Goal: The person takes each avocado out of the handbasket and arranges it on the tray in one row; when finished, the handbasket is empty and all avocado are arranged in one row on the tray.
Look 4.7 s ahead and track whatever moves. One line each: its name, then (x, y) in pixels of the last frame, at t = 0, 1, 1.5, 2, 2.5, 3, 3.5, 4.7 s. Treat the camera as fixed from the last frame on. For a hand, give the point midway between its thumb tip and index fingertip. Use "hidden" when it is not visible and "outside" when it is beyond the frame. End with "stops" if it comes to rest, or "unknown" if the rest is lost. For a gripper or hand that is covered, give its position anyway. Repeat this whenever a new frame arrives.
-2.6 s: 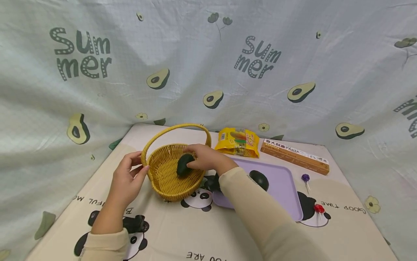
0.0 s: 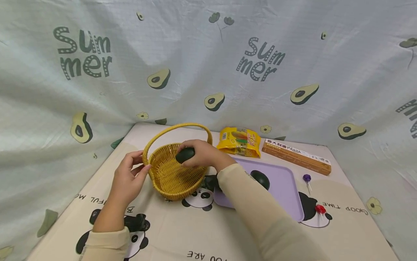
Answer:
dark green avocado: (186, 154) (201, 153) (216, 154) (238, 154) (257, 157) (269, 164) (276, 171) (279, 184)
right hand: (177, 159) (192, 157) (206, 157) (227, 156) (248, 156) (263, 162) (269, 168) (273, 180)

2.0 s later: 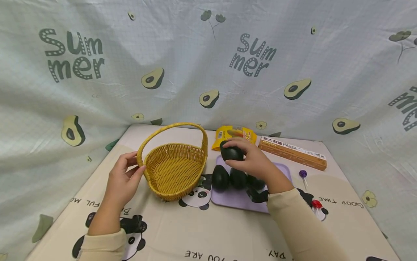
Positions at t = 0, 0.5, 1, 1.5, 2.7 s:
dark green avocado: (232, 152) (252, 154) (264, 162) (271, 168) (275, 181)
right hand: (221, 154) (243, 154) (258, 159) (264, 166) (269, 178)

